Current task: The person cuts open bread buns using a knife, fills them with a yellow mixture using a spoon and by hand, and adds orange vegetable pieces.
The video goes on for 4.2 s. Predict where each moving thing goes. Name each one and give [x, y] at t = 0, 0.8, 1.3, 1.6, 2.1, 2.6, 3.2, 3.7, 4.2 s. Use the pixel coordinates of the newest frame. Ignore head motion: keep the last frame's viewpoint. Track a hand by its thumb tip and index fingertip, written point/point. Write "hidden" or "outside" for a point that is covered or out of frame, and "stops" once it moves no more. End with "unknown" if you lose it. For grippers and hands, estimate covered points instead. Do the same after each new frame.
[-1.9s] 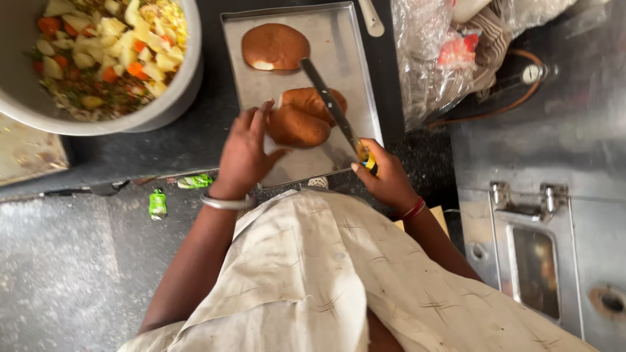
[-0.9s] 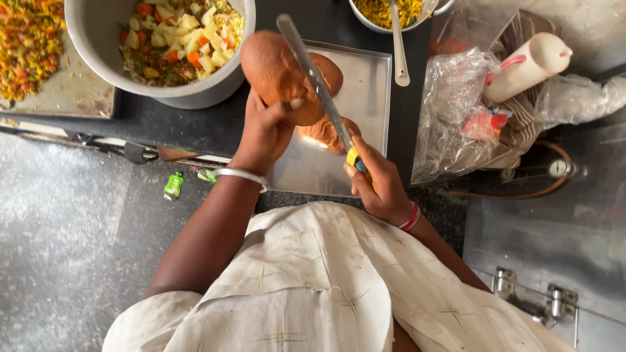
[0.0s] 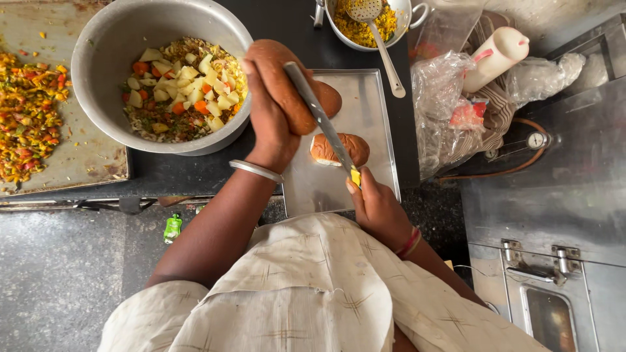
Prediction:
long knife with yellow and blue handle: [328, 132] [313, 144] [334, 153] [394, 130] [386, 132] [400, 140] [359, 139] [367, 133] [344, 130]
oval brown bread bun: [284, 86] [302, 141] [322, 164] [333, 190] stops
wrinkled brown bread bun: [339, 150] [339, 150] [339, 150] [339, 150] [351, 155] [339, 132] [338, 118] [350, 116] [343, 123]
left hand: [238, 66]/[293, 64] [267, 123]/[301, 111] [284, 151]/[295, 135] [312, 171]/[306, 158] [348, 165]/[350, 132] [352, 129]/[333, 99] [284, 97]/[336, 80] [304, 85]/[343, 71] [297, 105]/[329, 98]
right hand: [348, 185]/[353, 175] [337, 198]/[347, 187] [357, 199]/[361, 195] [400, 173]/[399, 177] [397, 176]/[397, 178] [399, 194]/[391, 179] [374, 201]/[369, 184] [374, 196]/[374, 197] [357, 193]/[363, 182]

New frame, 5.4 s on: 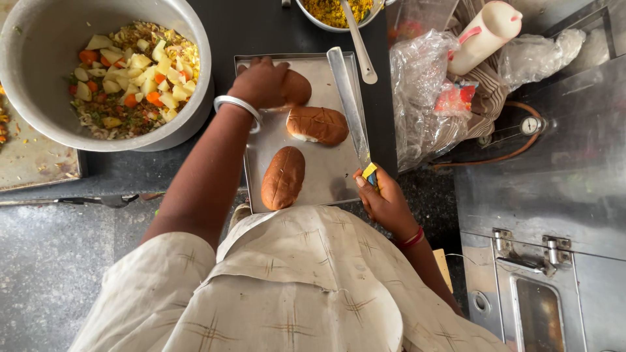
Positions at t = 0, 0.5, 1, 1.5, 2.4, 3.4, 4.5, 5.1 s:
long knife with yellow and blue handle: [355, 125] [341, 123] [318, 120] [317, 114] [377, 122] [417, 136] [443, 139] [443, 139]
oval brown bread bun: [283, 178] [283, 178] [283, 178] [283, 178] [283, 178] [338, 157] [385, 143] [385, 143]
smooth brown bread bun: [286, 87] [281, 71] [281, 110] [307, 120] [293, 85] [311, 91] [318, 88] [340, 93]
rectangular steel tray: [303, 131] [303, 131] [303, 131] [303, 131] [303, 131] [303, 131] [303, 131] [342, 142]
left hand: [289, 102]/[289, 67] [299, 89]/[265, 71] [253, 97]/[285, 89] [283, 103]/[315, 98] [295, 60]/[273, 59] [321, 164]/[291, 134] [329, 107]/[308, 94] [347, 113]/[322, 80]
right hand: [359, 179]/[355, 180] [347, 179]/[345, 179] [338, 175]/[340, 168] [331, 171]/[340, 163] [370, 175]/[368, 177] [403, 158]/[411, 139] [394, 146]/[389, 131] [402, 171]/[409, 149]

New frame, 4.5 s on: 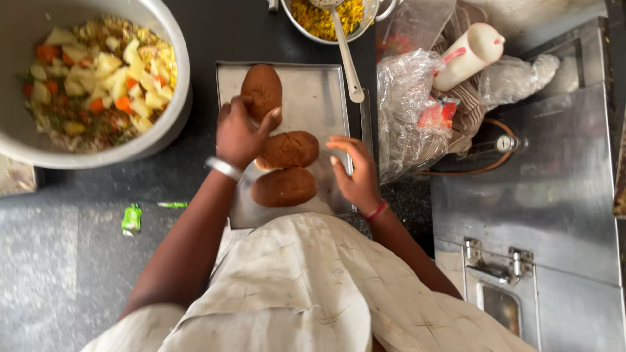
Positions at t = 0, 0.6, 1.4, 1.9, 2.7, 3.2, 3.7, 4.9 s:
smooth brown bread bun: [261, 94] [283, 102] [287, 141] [279, 128] [281, 81] [266, 82] [260, 76] [250, 25]
slotted metal spoon: [343, 46] [343, 46] [355, 44] [387, 25] [370, 53] [354, 59] [319, 50] [314, 33]
rectangular steel tray: [285, 142] [290, 150] [261, 130] stops
left hand: [273, 115]/[252, 100] [289, 123]/[263, 87] [307, 156]/[267, 131] [288, 133]/[269, 116] [295, 77]/[268, 55] [278, 75]/[238, 59] [259, 64]/[245, 55] [249, 11]/[231, 14]
right hand: [335, 159]/[330, 144] [349, 183]/[358, 161] [369, 64]/[356, 64] [407, 72]/[406, 49] [389, 74]/[380, 66] [372, 74]/[361, 68] [340, 71]/[331, 68] [335, 60]/[340, 46]

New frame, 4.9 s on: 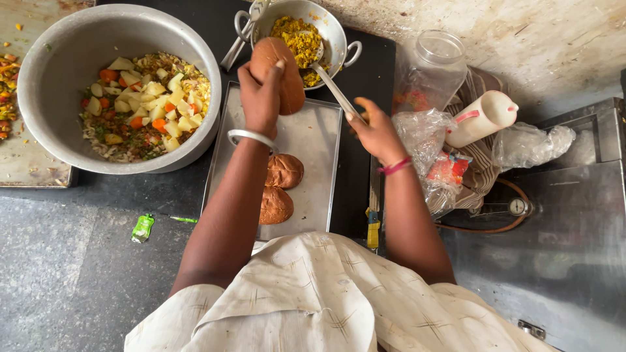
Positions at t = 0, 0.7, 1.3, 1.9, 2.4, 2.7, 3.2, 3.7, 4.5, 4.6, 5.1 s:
smooth brown bread bun: [277, 75] [290, 64] [296, 67] [280, 53] [268, 52] [287, 37] [289, 33] [286, 31] [281, 35] stops
slotted metal spoon: [333, 88] [354, 122] [340, 102] [329, 86] [350, 73] [363, 56] [358, 58] [339, 70] [354, 75] [342, 86] [351, 71]
left hand: [278, 65]/[261, 64] [265, 38]/[281, 52] [265, 40]/[290, 38] [244, 37]/[270, 33] [230, 34]/[250, 27] [252, 16]/[268, 16] [255, 12]/[271, 15] [249, 13]/[264, 19] [246, 14]/[269, 11] [244, 13]/[268, 12] [255, 15]/[274, 12]
right hand: [349, 112]/[355, 100] [304, 84]/[305, 47] [315, 78]/[313, 48] [338, 102]/[348, 95] [364, 115]/[358, 106] [381, 101]/[374, 91] [373, 101]/[372, 83] [356, 120]/[354, 94] [373, 133]/[369, 103] [366, 143]/[360, 113] [367, 132]/[366, 104]

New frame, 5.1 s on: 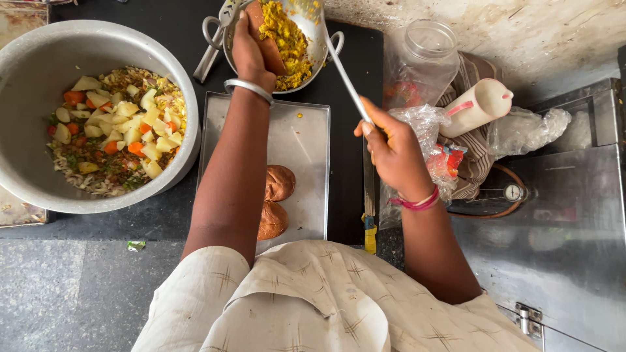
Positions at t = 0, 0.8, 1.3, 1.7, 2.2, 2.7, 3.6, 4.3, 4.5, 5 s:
smooth brown bread bun: [269, 37] [269, 41] [269, 41] [265, 39] [269, 45] [237, 35] [246, 26] [263, 15] [266, 17] [258, 18]
slotted metal spoon: [340, 66] [317, 79] [364, 64] [329, 77] [332, 69] [333, 61] [338, 74] [310, 73] [308, 72] [323, 79]
left hand: [238, 15]/[258, 11] [246, 26]/[258, 20] [246, 26]/[263, 14] [245, 23]/[265, 12] [246, 26]/[265, 15] [211, 25]/[229, 13] [213, 12]/[230, 4] [229, 4]/[231, 3] outside [221, 5]/outside
right hand: [361, 127]/[358, 100] [355, 145]/[346, 114] [383, 118]/[376, 90] [362, 129]/[352, 103] [364, 102]/[349, 80] [353, 99]/[345, 74] [373, 120]/[363, 99] [344, 145]/[330, 101] [341, 146]/[328, 107] [354, 140]/[344, 103]

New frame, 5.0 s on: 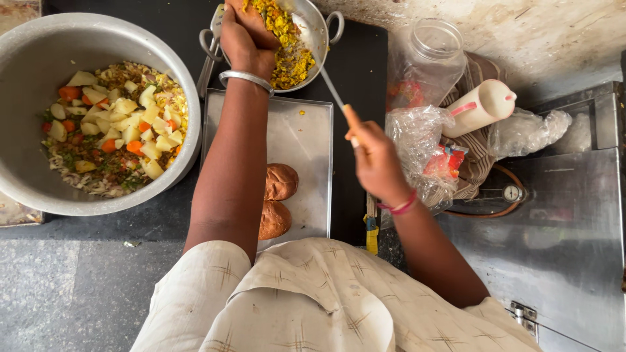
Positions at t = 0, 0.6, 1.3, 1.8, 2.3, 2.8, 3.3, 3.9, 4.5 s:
smooth brown bread bun: [261, 20] [274, 29] [275, 58] [294, 115] [304, 131] [297, 142] [304, 143] [297, 146] [282, 143]
slotted metal spoon: [329, 83] [348, 58] [320, 67] [314, 103] stops
left hand: [225, 6]/outside [239, 14]/[260, 4] [238, 49]/[263, 35] [272, 104]/[289, 87] [276, 120]/[294, 108] [257, 131]/[290, 116] [270, 130]/[295, 116] [267, 134]/[291, 121] [256, 132]/[280, 120]
right hand: [356, 143]/[347, 106] [376, 123]/[366, 90] [349, 106]/[338, 84] [298, 181]/[313, 110] [365, 149]/[321, 108] [296, 188]/[295, 133] [351, 143]/[310, 125] [336, 113]/[330, 96] [295, 200]/[291, 148]

